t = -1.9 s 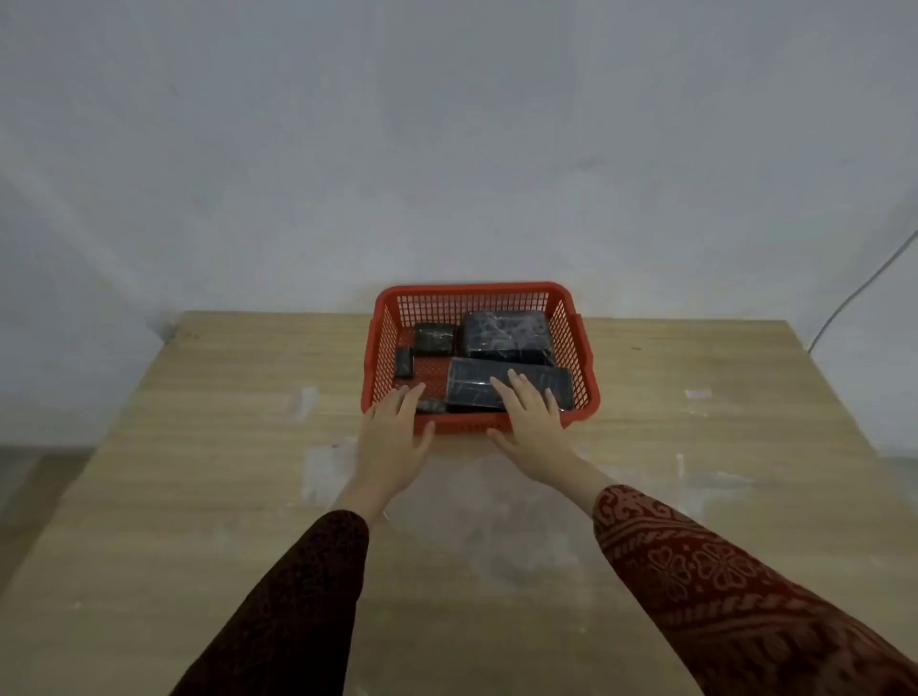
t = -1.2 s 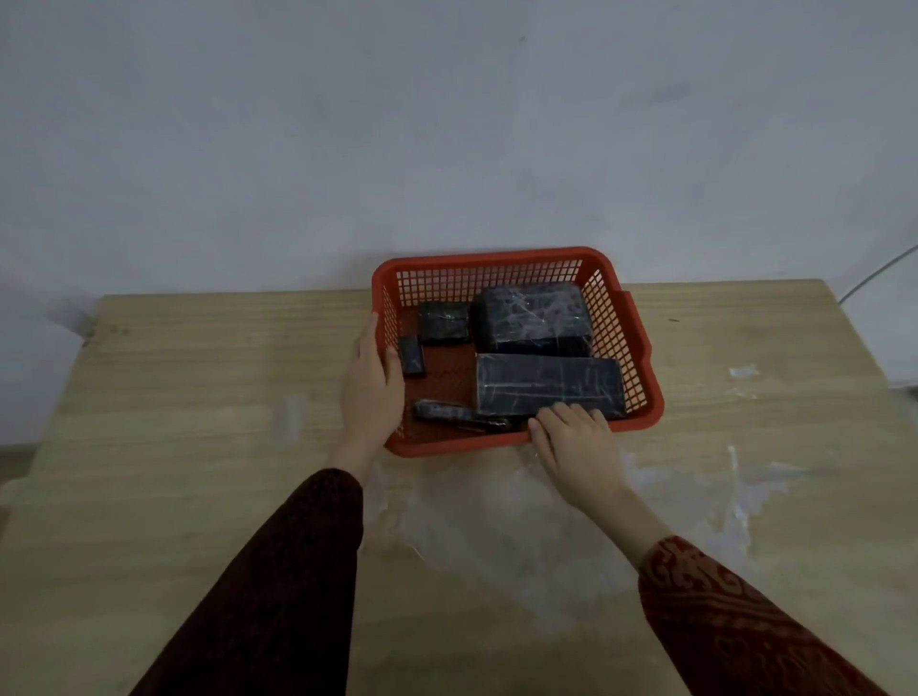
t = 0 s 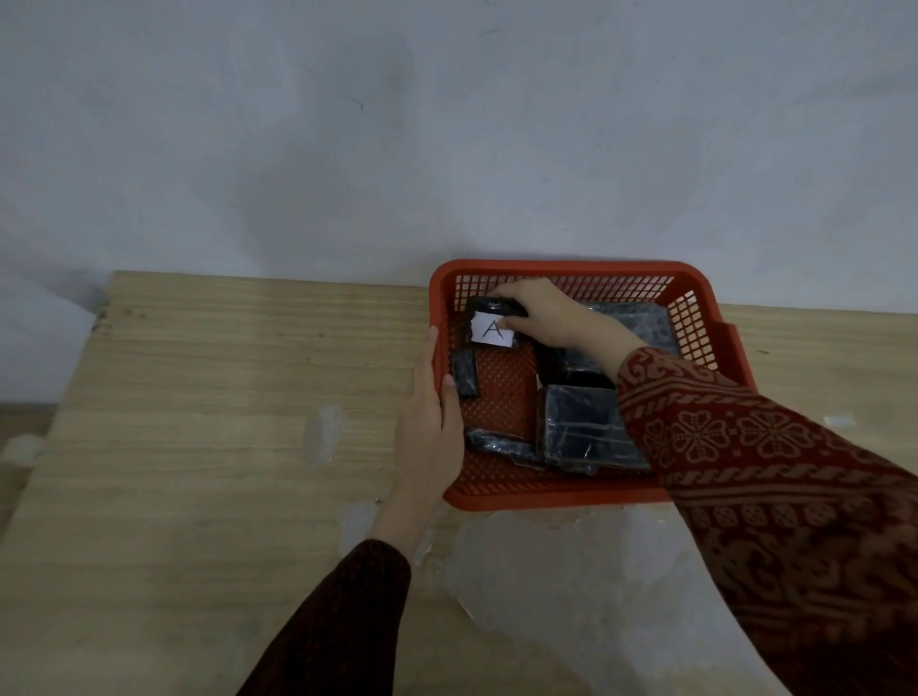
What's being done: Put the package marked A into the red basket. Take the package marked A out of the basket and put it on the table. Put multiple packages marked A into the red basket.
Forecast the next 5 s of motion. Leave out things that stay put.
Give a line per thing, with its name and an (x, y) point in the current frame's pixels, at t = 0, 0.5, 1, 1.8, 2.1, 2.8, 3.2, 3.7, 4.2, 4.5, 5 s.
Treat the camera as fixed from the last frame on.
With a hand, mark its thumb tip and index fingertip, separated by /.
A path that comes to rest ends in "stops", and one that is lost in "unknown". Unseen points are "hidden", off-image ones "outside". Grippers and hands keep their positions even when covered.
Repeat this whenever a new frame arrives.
small square black package marked A: (493, 323) (474, 338) (481, 333) stops
tiny black package marked A: (463, 373) (463, 373) (463, 373) (463, 373) (463, 373) (463, 373) (468, 387) (488, 376) (477, 369) stops
small narrow black package marked A: hidden hidden hidden (590, 432) (590, 432) (590, 432) (590, 432) hidden hidden hidden (568, 419)
long flat black package marked A: (605, 426) (605, 426) (616, 423) (813, 490) (805, 567) (807, 530) stops
left hand: (447, 375)/(430, 329) (447, 376)/(433, 329) (523, 468)/(527, 445) (567, 508)/(548, 501) (573, 512)/(551, 506) (485, 435)/(481, 402) (470, 411)/(440, 354) (466, 411)/(440, 357) stops
right hand: (499, 329)/(490, 304) (481, 338)/(478, 314) (625, 471)/(600, 383) (795, 524)/(853, 475) (767, 564)/(823, 537) (553, 439)/(530, 418) (468, 404)/(470, 381) (501, 377)/(495, 365) (488, 371)/(497, 358) (494, 379)/(502, 362) (567, 436)/(565, 403)

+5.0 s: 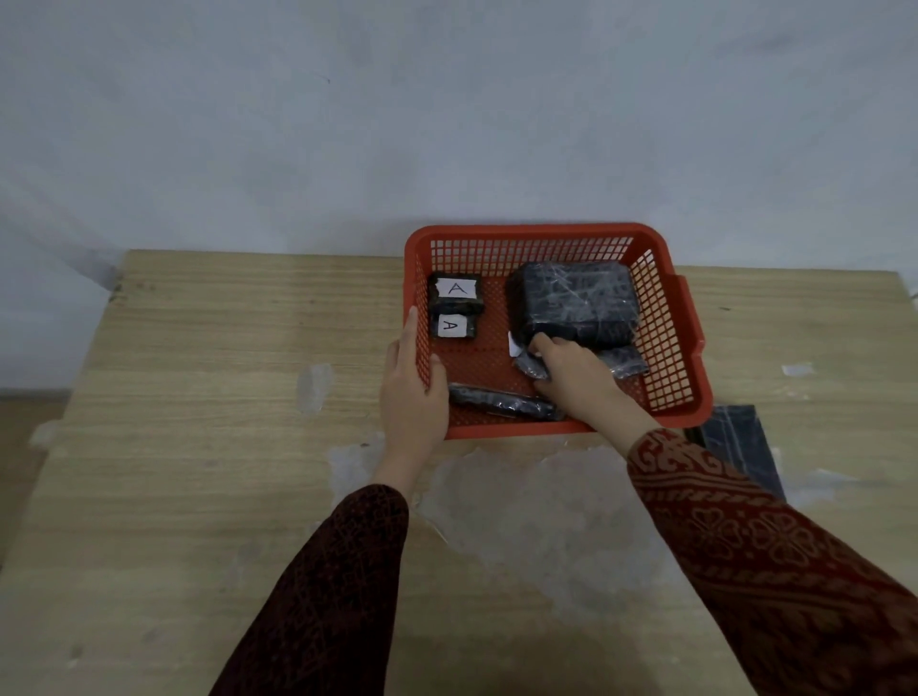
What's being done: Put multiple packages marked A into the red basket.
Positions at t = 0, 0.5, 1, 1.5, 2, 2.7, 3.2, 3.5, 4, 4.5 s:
small narrow black package marked A: (534, 367) (470, 345) (461, 351) stops
small flat black package with big A label: (621, 362) (621, 362) (621, 362) (589, 356) (558, 351) (464, 364) (466, 378) stops
thin stick-shaped black package marked A: (505, 403) (505, 403) (505, 403) (505, 403) (505, 403) (505, 403) (491, 406) (494, 400) (495, 401) (526, 410)
left hand: (431, 356)/(410, 306) (430, 353)/(408, 306) (431, 356)/(408, 307) (430, 354)/(412, 311) (434, 356)/(417, 310) (432, 356)/(413, 311) (432, 356)/(413, 311) (433, 357)/(413, 312) (430, 357)/(412, 311) (447, 356)/(443, 316)
right hand: (533, 382)/(531, 353) (462, 331)/(464, 337) (463, 352)/(467, 337) (569, 387)/(554, 350) (554, 366)/(544, 345) (479, 366)/(471, 348) (505, 415)/(497, 391) (513, 397)/(501, 386) (499, 406)/(507, 396) (566, 370)/(554, 359)

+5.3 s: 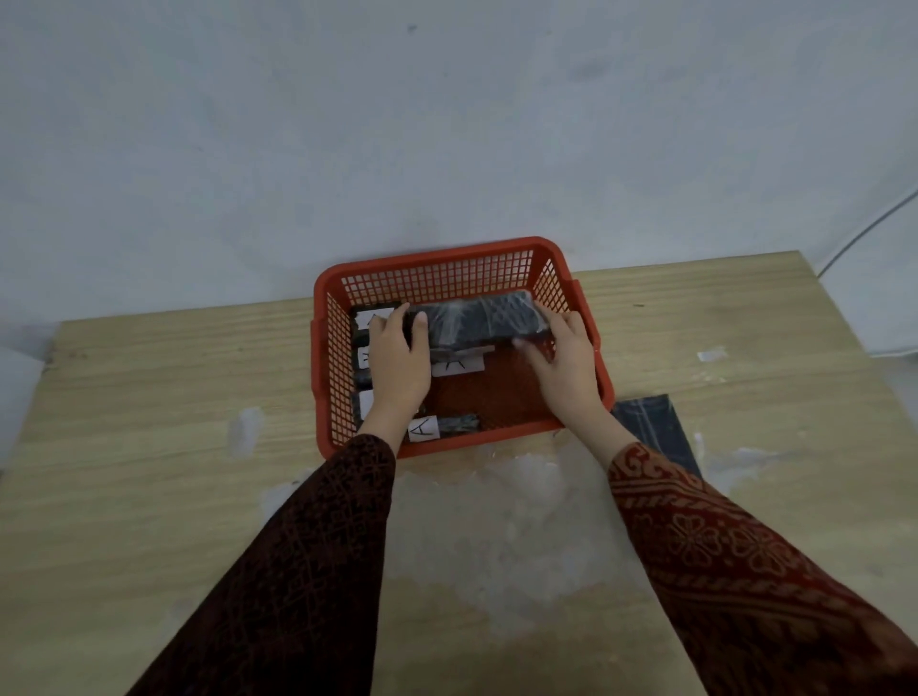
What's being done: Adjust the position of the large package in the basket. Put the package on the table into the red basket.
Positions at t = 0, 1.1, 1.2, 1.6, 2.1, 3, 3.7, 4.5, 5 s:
large thick black package marked A: (478, 321) (482, 305) stops
long flat black package marked A: (658, 435) (658, 435) (658, 435) (666, 472) (723, 493) (511, 359) (499, 370) (492, 375) (495, 380)
left hand: (420, 316)/(407, 304) (479, 341)/(450, 302) (478, 340)/(452, 303) (575, 367)/(587, 354) (705, 482)/(712, 418) (477, 351)/(429, 335) (462, 381)/(427, 352) (471, 396)/(446, 377) (469, 393)/(463, 402)
right hand: (520, 342)/(536, 301) (504, 341)/(520, 292) (507, 343)/(512, 304) (632, 514)/(647, 475) (796, 555)/(772, 522) (590, 370)/(609, 323) (527, 397)/(554, 348) (504, 403)/(530, 371) (501, 428)/(542, 423)

